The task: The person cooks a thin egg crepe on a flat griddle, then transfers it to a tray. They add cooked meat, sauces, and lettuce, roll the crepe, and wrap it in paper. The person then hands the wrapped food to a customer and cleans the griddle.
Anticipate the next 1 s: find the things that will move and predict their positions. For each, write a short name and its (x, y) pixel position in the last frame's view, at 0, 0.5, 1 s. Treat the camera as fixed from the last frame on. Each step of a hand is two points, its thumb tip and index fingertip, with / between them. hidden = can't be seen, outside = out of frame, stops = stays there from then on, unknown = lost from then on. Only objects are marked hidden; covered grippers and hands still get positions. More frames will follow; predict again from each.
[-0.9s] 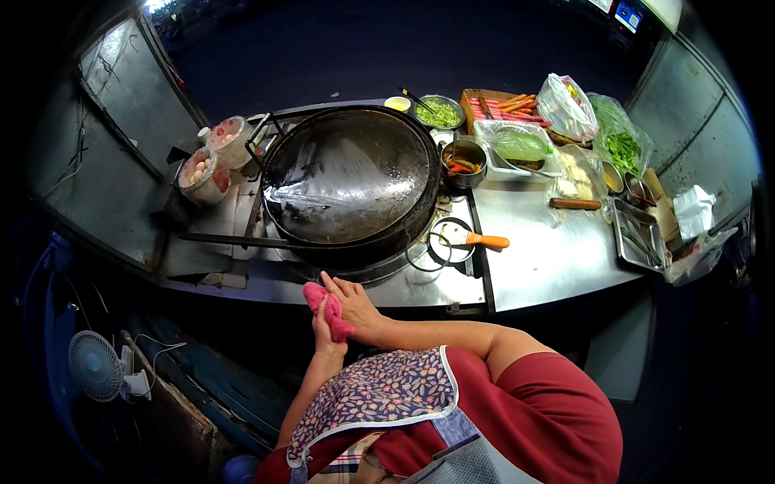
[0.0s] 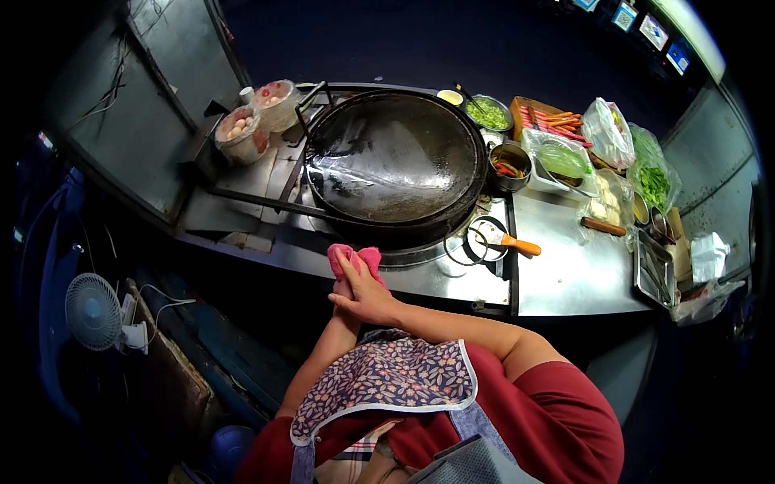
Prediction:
pink cleaning cloth: (355, 264) (341, 272) (375, 276)
left hand: (340, 271)/(346, 252) (333, 261)/(353, 253) (371, 267)/(373, 265)
right hand: (332, 297)/(341, 248) (357, 287)/(354, 242) (388, 300)/(384, 289)

